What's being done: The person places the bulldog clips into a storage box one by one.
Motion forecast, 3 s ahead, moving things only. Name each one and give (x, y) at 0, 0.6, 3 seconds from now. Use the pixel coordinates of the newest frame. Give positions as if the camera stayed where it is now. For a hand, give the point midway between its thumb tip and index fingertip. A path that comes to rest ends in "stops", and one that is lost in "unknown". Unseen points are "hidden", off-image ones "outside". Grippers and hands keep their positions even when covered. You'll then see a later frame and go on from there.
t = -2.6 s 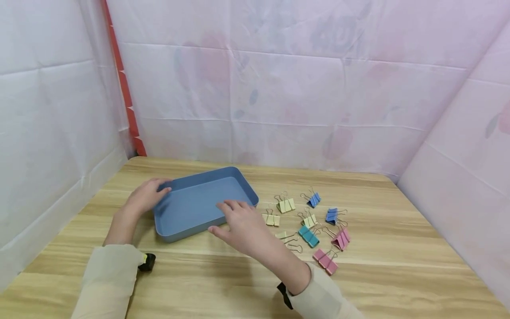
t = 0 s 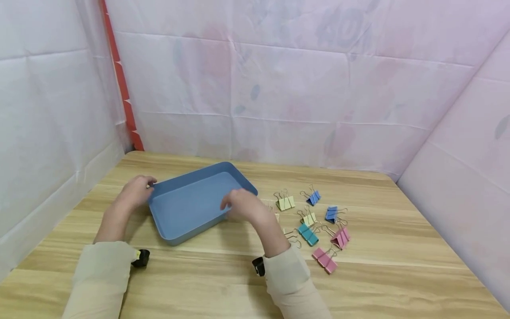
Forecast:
left hand: (158, 187) (153, 191) (171, 195)
right hand: (233, 214) (227, 216) (248, 204)

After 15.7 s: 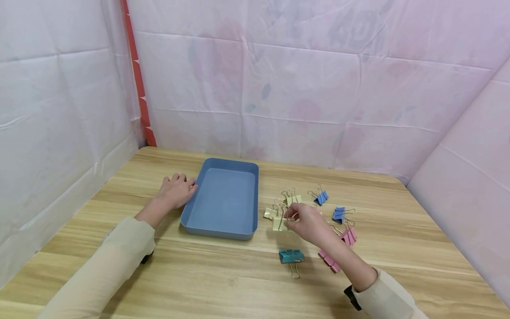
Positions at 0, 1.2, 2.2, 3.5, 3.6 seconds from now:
yellow bulldog clip: hidden (272, 217) (261, 212) (247, 212) (245, 213)

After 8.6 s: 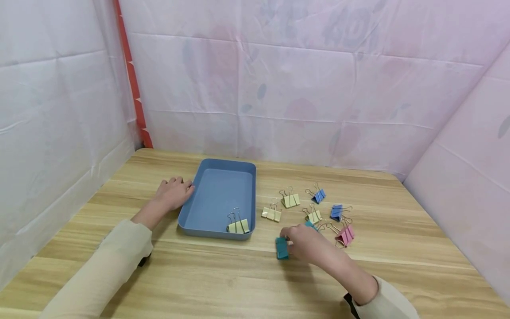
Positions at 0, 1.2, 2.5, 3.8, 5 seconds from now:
teal bulldog clip: (282, 248) (278, 246) (278, 243) (275, 236) (268, 226)
right hand: (293, 249) (293, 242) (290, 244) (287, 238) (280, 227)

